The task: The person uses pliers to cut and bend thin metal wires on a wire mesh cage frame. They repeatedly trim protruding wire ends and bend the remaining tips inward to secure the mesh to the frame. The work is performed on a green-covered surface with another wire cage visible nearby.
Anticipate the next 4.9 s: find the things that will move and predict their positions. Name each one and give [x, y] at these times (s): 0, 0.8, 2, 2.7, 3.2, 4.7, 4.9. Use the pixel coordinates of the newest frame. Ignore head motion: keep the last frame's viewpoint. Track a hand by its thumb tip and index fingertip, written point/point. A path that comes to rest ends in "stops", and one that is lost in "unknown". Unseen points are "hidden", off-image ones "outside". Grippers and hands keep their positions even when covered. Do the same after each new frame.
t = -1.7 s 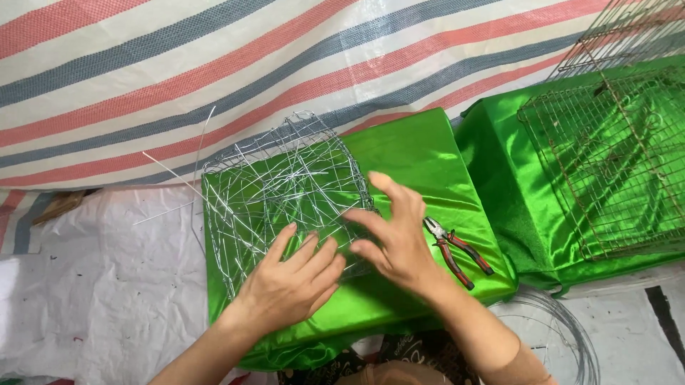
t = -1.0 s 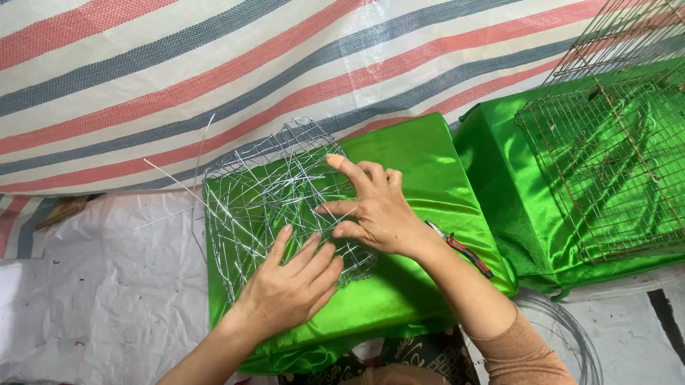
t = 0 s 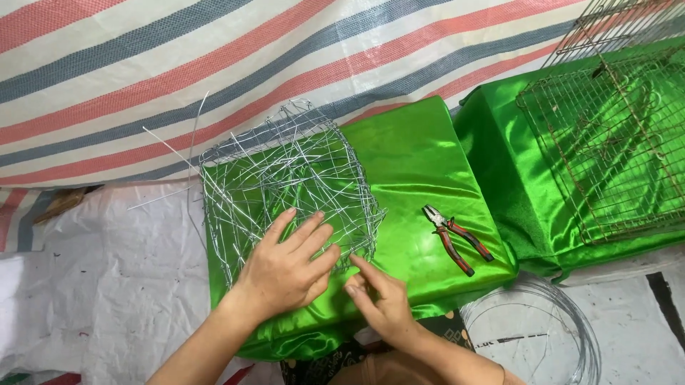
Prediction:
silver wire mesh cage: [287, 195] [284, 193] [285, 199] [281, 198] [278, 192] stops
red and black pliers: [453, 235] [453, 235] [453, 235] [456, 230] [375, 322] [351, 304] [351, 304]
left hand: [331, 270]/[335, 250] [331, 261]/[333, 245] [322, 252]/[332, 239] [320, 253]/[331, 241] [306, 243]/[326, 242] [316, 237]/[331, 238] [320, 236]/[331, 238]
right hand: [349, 288]/[351, 256] [322, 276]/[331, 263] [368, 260]/[374, 253] [457, 242]/[466, 242] [397, 366]/[390, 353] [379, 326]/[316, 321] [368, 323]/[345, 322]

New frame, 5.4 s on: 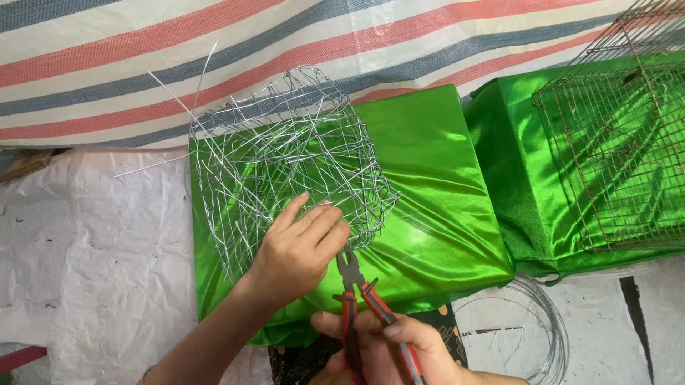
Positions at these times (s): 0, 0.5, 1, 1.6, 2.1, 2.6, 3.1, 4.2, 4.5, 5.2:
red and black pliers: [364, 308] [367, 300] [364, 297] [358, 304] [383, 323] [385, 322] [395, 320] [384, 313] [377, 311] [383, 286]
left hand: [337, 227]/[344, 231] [339, 224]/[347, 231] [339, 225]/[346, 231] [337, 226]/[345, 231] [333, 232]/[344, 229] [350, 250]/[348, 237] [360, 232]/[342, 230] [335, 247]/[349, 229] stops
right hand: [387, 328]/[339, 315] [396, 338]/[346, 313] [386, 310]/[350, 305] [363, 311]/[321, 332] [399, 367]/[388, 378] [382, 366]/[366, 358] [394, 369]/[376, 364] [392, 363]/[367, 349] [388, 357]/[364, 346] [393, 332]/[370, 314]

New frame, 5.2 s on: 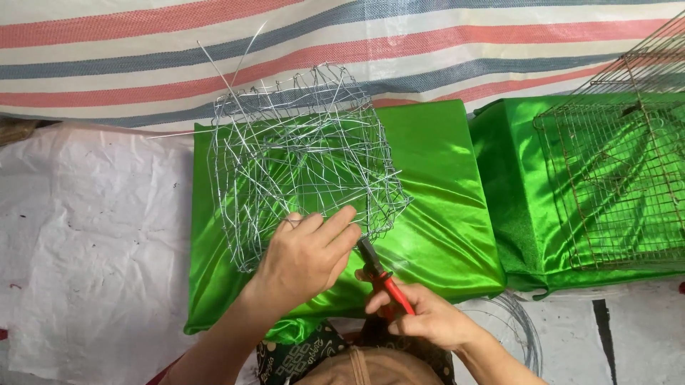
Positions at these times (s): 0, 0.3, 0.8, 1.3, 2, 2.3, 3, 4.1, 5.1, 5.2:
red and black pliers: [387, 284] [389, 280] [397, 277] [396, 276] [407, 296] [396, 281] [396, 284] [414, 271] [419, 254] [420, 252]
left hand: [350, 239]/[355, 228] [346, 240]/[353, 225] [344, 236]/[351, 226] [347, 235]/[351, 226] [357, 249]/[354, 226] [358, 235]/[363, 220] [358, 238]/[359, 223] [363, 235]/[357, 222] [360, 234]/[355, 225] [363, 226]/[353, 227]
right hand: [393, 330]/[370, 312] [398, 328]/[369, 310] [407, 321]/[387, 314] [411, 313]/[388, 317] [407, 340]/[383, 324] [392, 321]/[372, 301] [392, 324]/[374, 300] [426, 308]/[405, 310] [442, 293]/[427, 293] [444, 291]/[431, 293]

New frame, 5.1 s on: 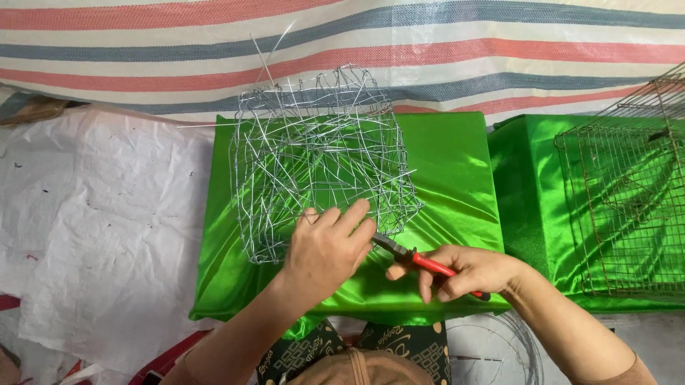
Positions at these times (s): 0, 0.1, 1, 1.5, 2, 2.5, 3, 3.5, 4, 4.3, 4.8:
silver wire mesh cage: [322, 164] [321, 164] [327, 168] [329, 175] [311, 171] [281, 174] [363, 193] [350, 194] stops
red and black pliers: [427, 263] [428, 262] [449, 309] [445, 258] stops
left hand: [369, 238]/[365, 228] [373, 230]/[363, 230] [373, 234]/[372, 223] [363, 232]/[370, 229] [352, 211]/[346, 202] [297, 220]/[278, 208] [288, 244]/[284, 237] [289, 265]/[280, 248] [279, 281]/[274, 265] [285, 284]/[275, 274] [279, 276]/[273, 274]
right hand: [447, 305]/[431, 304] [449, 303]/[436, 303] [448, 346]/[425, 336] [437, 282]/[449, 274] [377, 280]/[388, 249] [369, 250]/[381, 215] [441, 236]/[431, 219] [412, 266]/[421, 239] [376, 304]/[360, 311] [370, 308]/[352, 318] [320, 305]/[312, 292]

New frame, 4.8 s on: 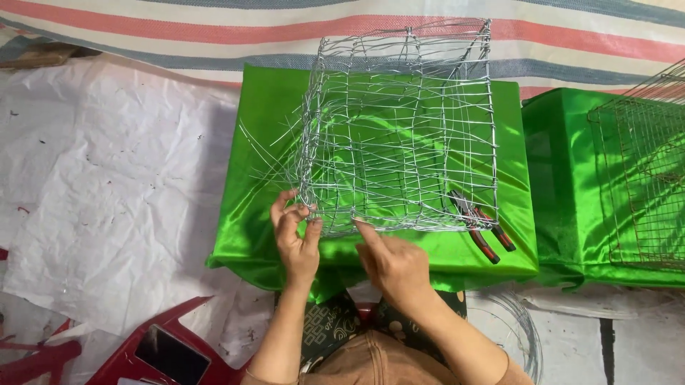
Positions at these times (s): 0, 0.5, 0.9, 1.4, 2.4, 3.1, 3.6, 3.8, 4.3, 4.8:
left hand: [318, 216]/[310, 214] [323, 230]/[318, 216] [322, 226]/[318, 213] [316, 223]/[316, 211] [330, 228]/[304, 200] [332, 226]/[303, 198] stops
right hand: [364, 243]/[357, 228] [387, 234]/[377, 233] [377, 248]/[368, 233] [376, 243]/[367, 229] [375, 240]/[364, 232] [375, 242]/[368, 232] [387, 249]/[380, 234] [382, 251]/[377, 235] [378, 246]/[370, 231] [403, 235]/[407, 234]

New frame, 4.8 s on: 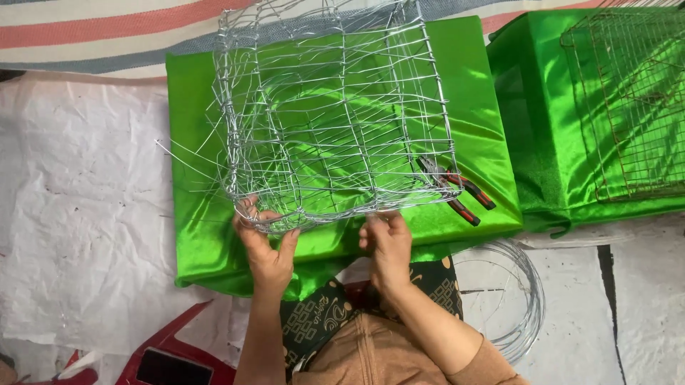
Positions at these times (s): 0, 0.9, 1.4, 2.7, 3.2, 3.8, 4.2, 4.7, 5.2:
silver wire mesh cage: [335, 112] [340, 110] [346, 108] [346, 115] [347, 114] [344, 125] [355, 117] [356, 115] [352, 111]
left hand: [294, 227]/[250, 204] [293, 225]/[250, 205] [300, 230]/[261, 227] [311, 236]/[313, 226] [328, 230]/[327, 226] [334, 222]/[336, 222] [282, 252]/[282, 247] [281, 228]/[273, 225] [277, 227]/[276, 223]
right hand: [371, 217]/[375, 214] [357, 214]/[360, 216] [360, 227]/[365, 218] [341, 223]/[353, 223] [343, 223]/[354, 222] [350, 218]/[355, 217] [358, 209]/[364, 210] [354, 212]/[361, 217] [361, 220]/[359, 211]

